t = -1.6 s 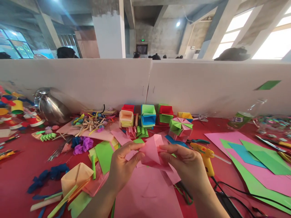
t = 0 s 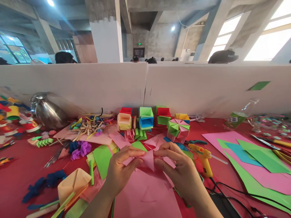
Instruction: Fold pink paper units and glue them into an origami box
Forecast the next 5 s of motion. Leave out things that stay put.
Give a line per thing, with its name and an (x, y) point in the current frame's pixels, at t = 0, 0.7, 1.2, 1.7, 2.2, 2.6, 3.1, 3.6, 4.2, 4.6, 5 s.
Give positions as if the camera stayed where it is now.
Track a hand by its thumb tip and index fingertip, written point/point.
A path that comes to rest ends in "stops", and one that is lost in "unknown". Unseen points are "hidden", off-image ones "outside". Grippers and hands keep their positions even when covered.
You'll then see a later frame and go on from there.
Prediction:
folded pink paper unit: (148, 159) (145, 145) (143, 148) (150, 166) (149, 167) (150, 166) (146, 158) (148, 157) (149, 158) (150, 162) (149, 164)
left hand: (142, 158)/(145, 155) (148, 159)/(154, 158) (138, 151)/(136, 163) (147, 161)/(151, 166) (144, 159)/(146, 162) (145, 158)/(148, 162) (137, 156)/(143, 159) (139, 162)/(147, 164) (140, 162)/(147, 166) (142, 162)/(146, 167) (140, 161)/(142, 166)
right hand: (155, 157)/(153, 159) (151, 156)/(147, 152) (157, 167)/(150, 165) (158, 154)/(154, 150) (156, 154)/(158, 160) (159, 154)/(160, 162) (159, 149)/(160, 153) (158, 151)/(159, 157) (160, 152)/(164, 159) (159, 150)/(162, 156) (160, 154)/(157, 155)

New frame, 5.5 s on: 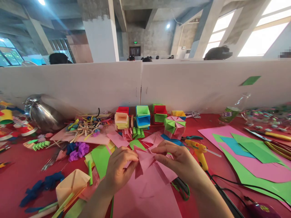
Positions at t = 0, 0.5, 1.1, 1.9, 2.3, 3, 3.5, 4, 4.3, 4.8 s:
folded pink paper unit: (145, 160) (142, 149) (136, 144) (145, 152) (147, 159) (142, 159) (140, 152) (141, 154) (142, 156) (140, 154)
left hand: (136, 157)/(138, 162) (134, 149)/(134, 141) (133, 145)/(130, 143) (137, 153)/(140, 146) (141, 158)/(143, 153) (146, 162)/(148, 160) (138, 150)/(138, 155) (142, 154)/(142, 150) (138, 152)/(139, 148) (136, 155)/(139, 151)
right hand: (155, 154)/(152, 153) (152, 148)/(149, 145) (141, 155)/(135, 151) (152, 152)/(149, 152) (152, 156)/(147, 159) (148, 156)/(150, 164) (152, 156)/(145, 141) (149, 150)/(145, 149) (149, 151)/(146, 152) (149, 153)/(146, 155)

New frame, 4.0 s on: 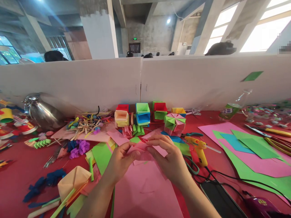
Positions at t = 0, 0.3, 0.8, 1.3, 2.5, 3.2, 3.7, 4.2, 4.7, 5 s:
folded pink paper unit: (141, 151) (142, 152) (140, 150) (141, 152) (140, 154) (142, 154) (143, 154) (147, 172) (148, 177) (146, 192)
left hand: (142, 150)/(142, 147) (138, 149)/(139, 144) (136, 151)/(139, 147) (136, 145)/(139, 150) (143, 156)/(146, 151) (142, 152)/(144, 152) (146, 155)/(143, 160) (138, 170)/(135, 175) (144, 172)/(143, 169) (147, 181)/(143, 184)
right hand: (149, 147)/(145, 146) (149, 148)/(146, 149) (149, 149)/(146, 151) (145, 149)/(147, 151) (148, 152)/(147, 154) (148, 153)/(147, 153) (147, 155)/(151, 160) (156, 168)/(163, 173) (152, 175)/(153, 175) (149, 179)/(149, 172)

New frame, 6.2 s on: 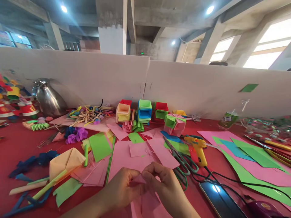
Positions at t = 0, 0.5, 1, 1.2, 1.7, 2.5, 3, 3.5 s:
folded pink paper unit: (145, 193) (143, 189) (140, 187) (142, 182) (141, 160) (141, 156) (144, 160) (144, 163)
left hand: (149, 184)/(138, 189) (146, 174)/(132, 184) (138, 165)/(136, 173) (139, 165)/(137, 174) (130, 168)/(136, 172) (138, 159)/(139, 179) (140, 163)/(140, 184) (144, 169)/(143, 186)
right hand: (143, 170)/(144, 178) (148, 171)/(145, 176) (146, 172)/(145, 177) (151, 169)/(150, 177) (149, 178)/(148, 174) (151, 168)/(151, 158) (147, 166)/(152, 166) (148, 162)/(153, 169)

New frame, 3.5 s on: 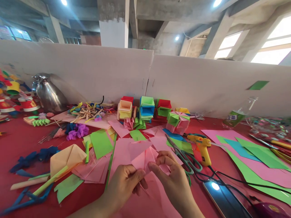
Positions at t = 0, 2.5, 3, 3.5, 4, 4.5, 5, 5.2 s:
folded pink paper unit: (145, 160) (141, 167) (141, 167) (141, 167) (138, 163) (137, 166) (132, 169) (132, 170)

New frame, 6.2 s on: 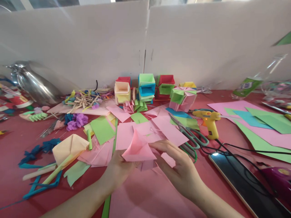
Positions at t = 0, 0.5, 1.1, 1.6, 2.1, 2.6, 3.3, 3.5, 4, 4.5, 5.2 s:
folded pink paper unit: (139, 150) (141, 150) (141, 155) (139, 151) (140, 146) (141, 148) (147, 153) (147, 162) (149, 149) (143, 149) (145, 163)
left hand: (146, 157)/(146, 160) (142, 159)/(142, 165) (148, 159)/(150, 158) (143, 155)/(145, 155) (147, 157)/(149, 166) (150, 158)/(150, 164) (154, 171)/(156, 174) (155, 173)/(155, 178) (138, 147)/(140, 146) (140, 150)/(141, 149) (137, 161)/(145, 162)
right hand: (156, 154)/(147, 146) (154, 155)/(154, 156) (155, 151)/(157, 155) (151, 149)/(154, 144) (153, 146)/(155, 144) (153, 147)/(150, 142) (151, 151)/(152, 156) (154, 146)/(158, 155) (155, 150)/(153, 150) (148, 153)/(148, 141) (151, 163)/(147, 166)

